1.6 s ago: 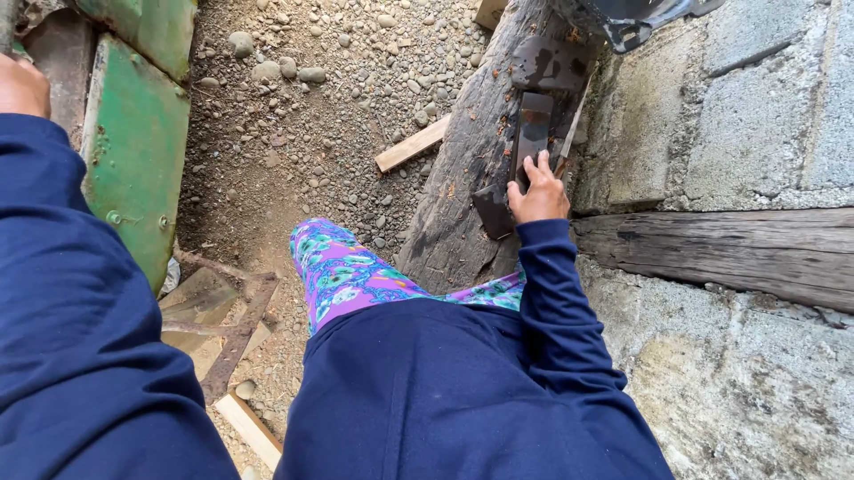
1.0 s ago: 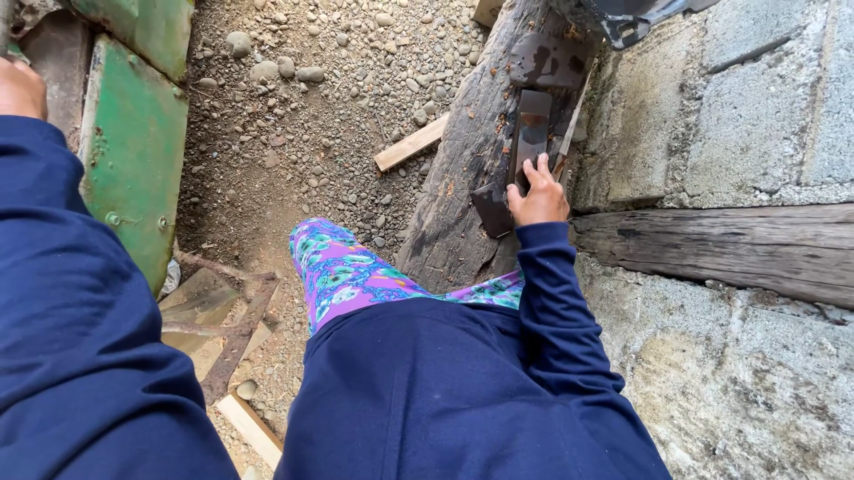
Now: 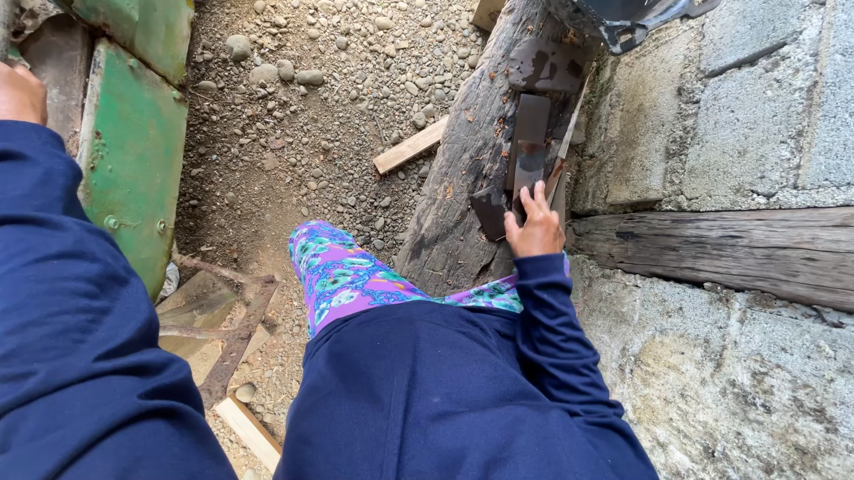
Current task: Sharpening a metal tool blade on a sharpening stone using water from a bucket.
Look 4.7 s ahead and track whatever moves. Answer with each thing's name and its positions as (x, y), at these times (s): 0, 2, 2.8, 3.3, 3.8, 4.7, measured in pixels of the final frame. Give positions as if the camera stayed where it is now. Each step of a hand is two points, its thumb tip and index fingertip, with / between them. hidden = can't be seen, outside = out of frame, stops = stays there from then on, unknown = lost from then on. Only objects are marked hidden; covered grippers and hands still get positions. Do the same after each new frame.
flat rusty metal blade: (528, 179) (530, 167) (530, 191) (527, 188) (528, 172) (529, 196)

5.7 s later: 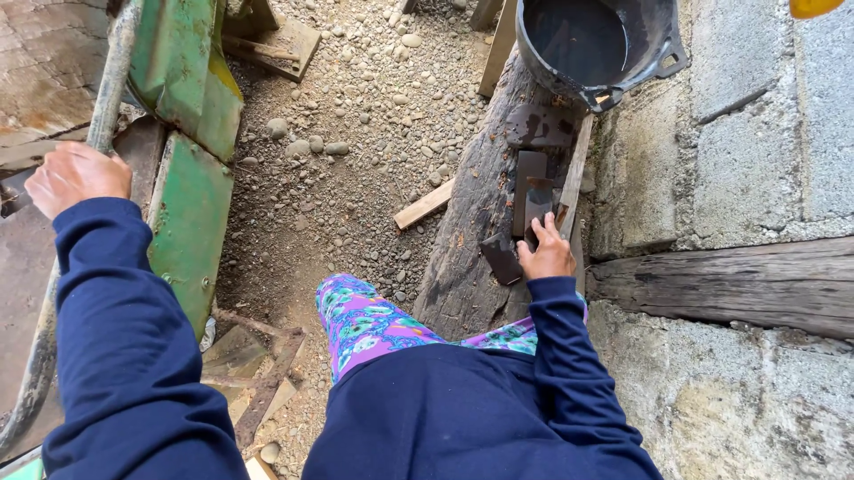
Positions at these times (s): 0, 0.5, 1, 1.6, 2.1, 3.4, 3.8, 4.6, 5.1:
flat rusty metal blade: (539, 213) (539, 224) (538, 237) (534, 236) (537, 223) stops
right hand: (522, 247)/(535, 222) (523, 256)/(537, 231) (521, 270)/(535, 244) (519, 268)/(533, 243) (519, 256)/(534, 232) stops

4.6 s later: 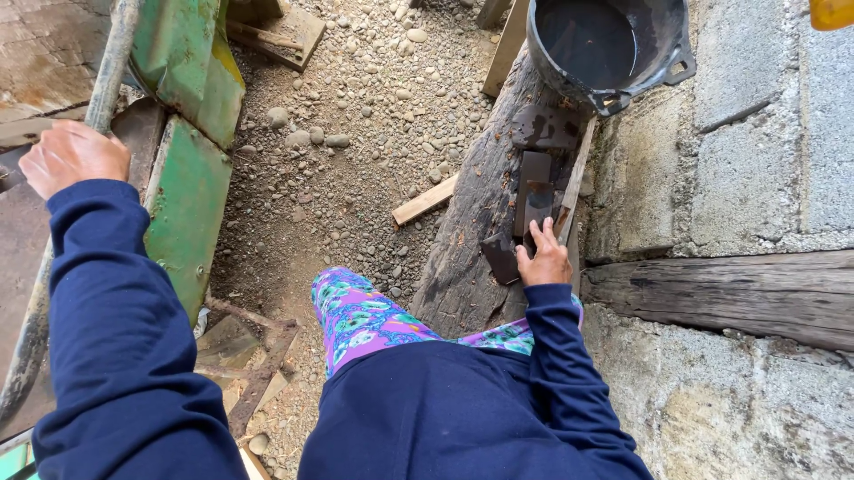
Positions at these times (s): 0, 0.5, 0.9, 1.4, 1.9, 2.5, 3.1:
flat rusty metal blade: (536, 215) (537, 217) (535, 234) (537, 223) (536, 210) stops

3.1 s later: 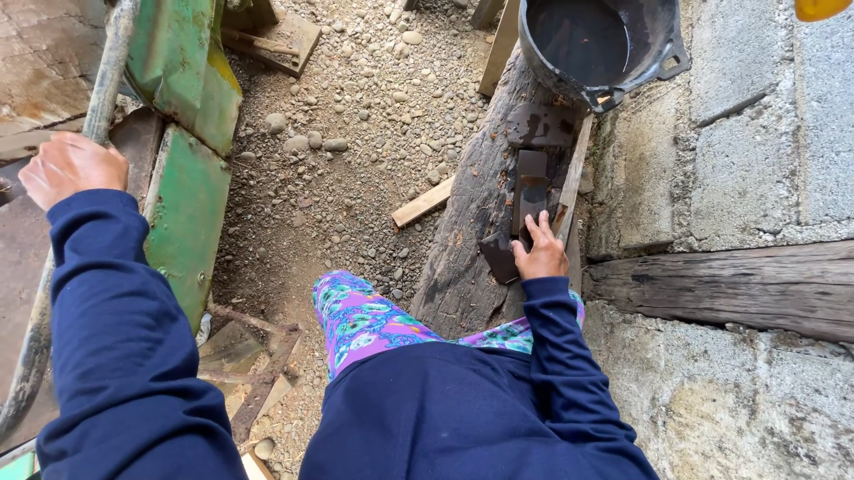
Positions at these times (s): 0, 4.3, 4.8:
flat rusty metal blade: (532, 211) (539, 201) (545, 229)
left hand: (99, 149)/(82, 162) (107, 152)/(65, 140) (103, 153)/(64, 138)
right hand: (514, 247)/(528, 218) (522, 240)/(536, 210) (532, 255)/(546, 227)

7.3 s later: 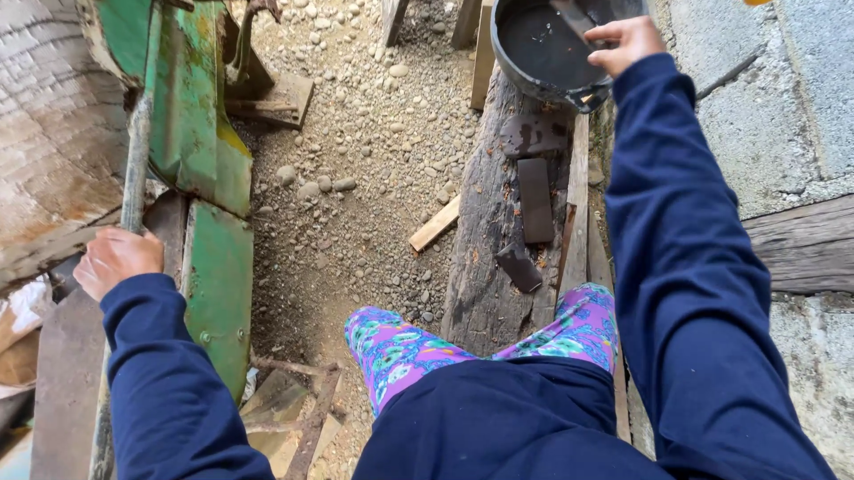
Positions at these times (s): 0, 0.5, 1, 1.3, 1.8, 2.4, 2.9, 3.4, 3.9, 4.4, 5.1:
flat rusty metal blade: (582, 20) (558, 211) (550, 217) (543, 255) (541, 250) (543, 255) (541, 247) (538, 233) (534, 234) (532, 235) (536, 245)
left hand: (143, 232)/(126, 250) (139, 232)/(121, 246) (138, 235)/(118, 246) (140, 239)/(121, 252) (141, 246)/(126, 258) (144, 247)/(126, 262) (143, 247)/(125, 260) (144, 245)/(126, 258) (140, 248)/(124, 263) stops
right hand: (593, 63)/(589, 37) (566, 252)/(564, 225) (540, 261)/(545, 235) (530, 282)/(535, 258) (532, 285)/(536, 261) (532, 289)/(537, 265) (528, 284)/(534, 259) (527, 270)/(534, 246) (525, 270)/(530, 246) (524, 272)/(530, 249) (528, 281)/(533, 258)

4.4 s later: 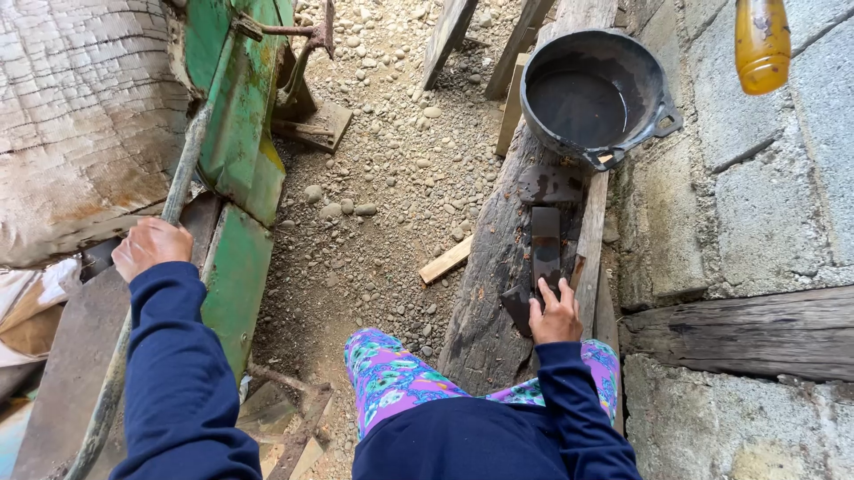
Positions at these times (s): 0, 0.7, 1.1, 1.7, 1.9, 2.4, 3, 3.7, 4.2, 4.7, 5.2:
flat rusty metal blade: (546, 268) (548, 278) (549, 275) (548, 264) (548, 278) (552, 278) (553, 268) (556, 268) (560, 259) stops
right hand: (534, 303)/(542, 281) (536, 313)/(545, 290) (537, 310)/(548, 286) (535, 298)/(547, 276) (536, 310)/(548, 287) (540, 310)/(552, 288) (538, 303)/(549, 280) (542, 302)/(554, 279) (544, 296)/(557, 273) stops

